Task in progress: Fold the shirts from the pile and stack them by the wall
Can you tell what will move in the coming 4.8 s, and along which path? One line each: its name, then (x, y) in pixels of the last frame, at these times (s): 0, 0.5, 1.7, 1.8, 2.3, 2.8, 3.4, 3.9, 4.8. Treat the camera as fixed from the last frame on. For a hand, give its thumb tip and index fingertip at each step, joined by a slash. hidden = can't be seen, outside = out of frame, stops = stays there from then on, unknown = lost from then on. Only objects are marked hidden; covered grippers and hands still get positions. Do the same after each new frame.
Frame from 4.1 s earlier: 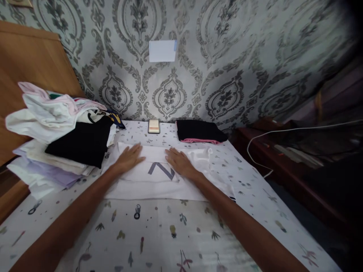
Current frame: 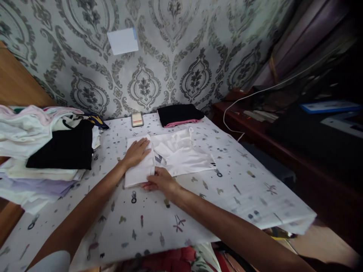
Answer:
white shirt with striped print: (164, 156) (163, 157) (164, 156) (163, 157) (163, 158) (163, 157) (186, 150) (199, 153) (197, 146)
left hand: (150, 150)/(150, 142) (148, 162)/(149, 152) (144, 139)/(146, 134) (138, 142)/(138, 135) (130, 151)/(125, 149) (134, 139)/(131, 136) (177, 118)/(174, 116) (195, 123)/(191, 123) (205, 160)/(203, 160)
right hand: (146, 178)/(144, 174) (144, 179)/(145, 176) (146, 172)/(150, 175) (149, 170)/(154, 173) (136, 178)/(135, 172) (136, 180)/(133, 178) (199, 164)/(201, 164) (213, 162)/(218, 163) (221, 155)/(218, 150)

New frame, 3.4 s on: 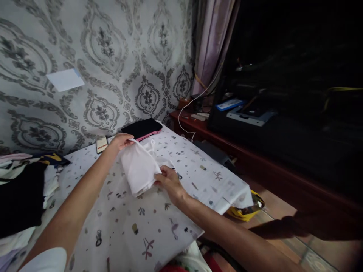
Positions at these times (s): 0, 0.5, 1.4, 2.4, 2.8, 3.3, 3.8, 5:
white shirt with striped print: (142, 165) (155, 163) (146, 159) stops
left hand: (135, 136)/(132, 135) (153, 136)/(150, 137) (160, 169)/(161, 169) (135, 149)/(136, 149) (133, 148)/(134, 150) (145, 173)/(142, 173) (142, 190)/(147, 183) (135, 177)/(135, 176)
right hand: (153, 176)/(156, 175) (168, 168)/(172, 168) (173, 160)/(171, 156) (142, 149)/(142, 144) stops

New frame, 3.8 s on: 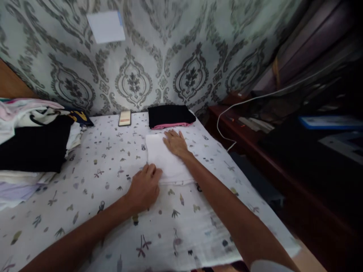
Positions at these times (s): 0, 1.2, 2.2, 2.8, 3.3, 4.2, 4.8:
white shirt with striped print: (167, 160) (175, 164) (172, 102) (165, 108) (161, 112) stops
black sleeveless top: (37, 147) (37, 147) (37, 147) (37, 147) (37, 147) outside (57, 121)
left hand: (152, 183)/(160, 178) (150, 169)/(150, 166) (155, 108)/(152, 103) (154, 121)/(150, 115) (110, 138)/(110, 135) outside outside

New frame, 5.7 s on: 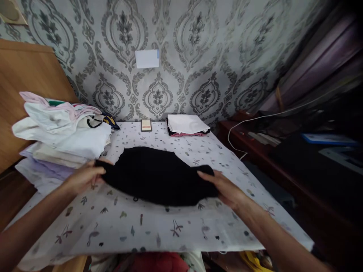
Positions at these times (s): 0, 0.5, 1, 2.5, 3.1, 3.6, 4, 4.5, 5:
black sleeveless top: (156, 176) (160, 137) (159, 166) (158, 180) (158, 177) (158, 177) (151, 177) (152, 177) (157, 179)
left hand: (107, 177)/(111, 167) (106, 133)/(99, 128) (109, 182)/(107, 179) (131, 141)/(131, 139) (133, 138)/(131, 139) (125, 142)/(127, 142) (131, 144)/(134, 143) (164, 142)/(164, 144) (203, 144)/(201, 143)
right hand: (195, 168)/(194, 170) (202, 133)/(203, 130) (201, 170)/(200, 166) (163, 147)/(160, 135) (163, 140)/(162, 132) (171, 145)/(168, 146) (172, 151)/(168, 151) (199, 150)/(202, 150) (201, 141)/(204, 144)

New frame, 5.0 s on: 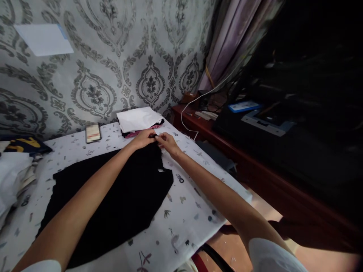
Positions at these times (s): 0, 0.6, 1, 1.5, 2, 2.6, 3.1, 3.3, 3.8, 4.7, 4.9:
black sleeveless top: (116, 200) (119, 198) (117, 202) (118, 199) (112, 205) (107, 203) (102, 208) (98, 209) (108, 205) (110, 200) (111, 200)
left hand: (156, 140)/(154, 139) (154, 139)/(157, 134) (155, 144)/(164, 139) (155, 145)/(163, 139) (165, 155)/(162, 155) (154, 153)/(148, 151) (156, 155)/(152, 152) (163, 164)/(162, 162) (138, 161)/(140, 161) (138, 150)/(141, 146) (137, 147)/(137, 145)
right hand: (153, 138)/(157, 139) (160, 147)/(165, 143) (164, 152)/(166, 152) (171, 162)/(176, 158) (174, 157)/(178, 155) (146, 182)/(146, 171) (132, 232)/(138, 235) (143, 243)/(146, 243) (172, 174)/(171, 176) (164, 145)/(162, 141) (165, 144)/(162, 142)

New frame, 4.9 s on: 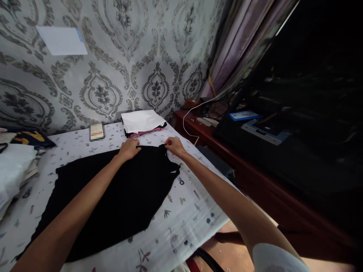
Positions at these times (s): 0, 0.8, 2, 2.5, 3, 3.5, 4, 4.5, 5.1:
black sleeveless top: (111, 198) (111, 199) (111, 195) (100, 195) (105, 180) (111, 176) (107, 178) stops
left hand: (139, 148)/(139, 146) (158, 156)/(162, 153) (104, 241)/(101, 236) (42, 254)/(56, 250) (61, 189)/(65, 191) (59, 197)/(60, 195) (87, 192)/(91, 177) (57, 164)/(59, 163) (153, 142)/(158, 140)
right hand: (167, 146)/(164, 145) (165, 157)/(169, 158) (133, 242)/(130, 225) (138, 217)/(131, 220) (130, 165)/(133, 169) (140, 170)/(135, 165) (116, 183)/(115, 169) (58, 223)/(59, 216) (175, 167)/(177, 167)

